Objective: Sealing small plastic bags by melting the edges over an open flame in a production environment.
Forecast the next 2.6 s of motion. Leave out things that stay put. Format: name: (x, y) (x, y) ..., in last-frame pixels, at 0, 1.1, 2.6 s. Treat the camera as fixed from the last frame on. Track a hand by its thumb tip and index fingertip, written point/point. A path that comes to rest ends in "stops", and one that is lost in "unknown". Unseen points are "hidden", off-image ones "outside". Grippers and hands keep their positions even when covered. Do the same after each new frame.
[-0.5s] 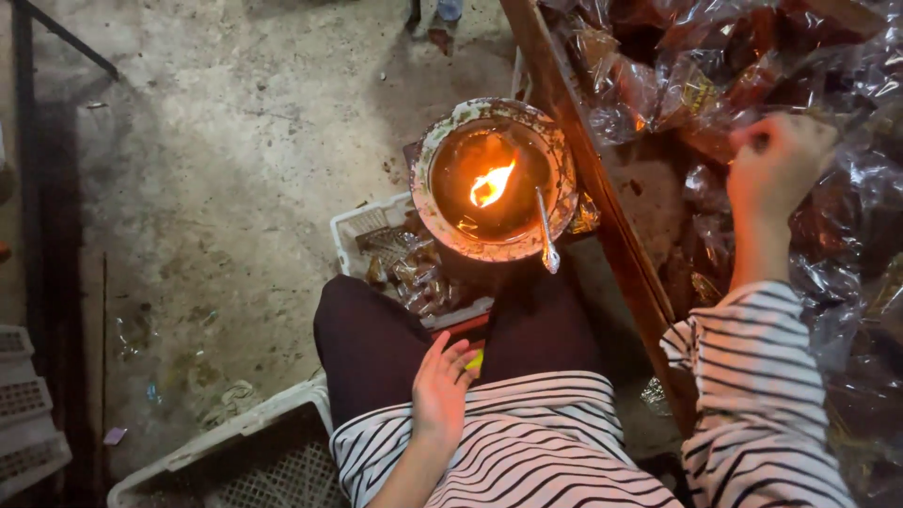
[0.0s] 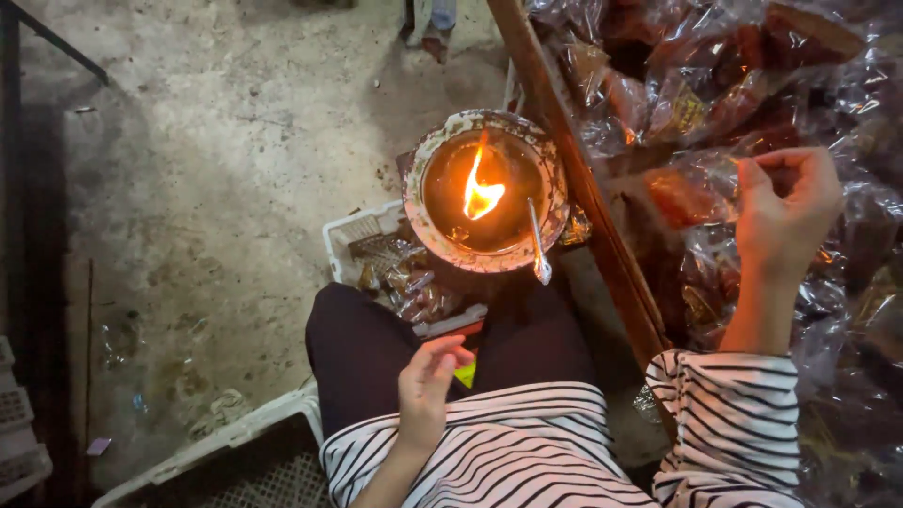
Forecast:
small clear plastic bag with brown contents: (684, 193) (479, 395) (488, 325)
left hand: (449, 356)/(462, 342) (401, 347)/(414, 362) (450, 340)/(445, 360)
right hand: (751, 161)/(767, 161) (506, 399)/(522, 408) (525, 334)/(529, 325)

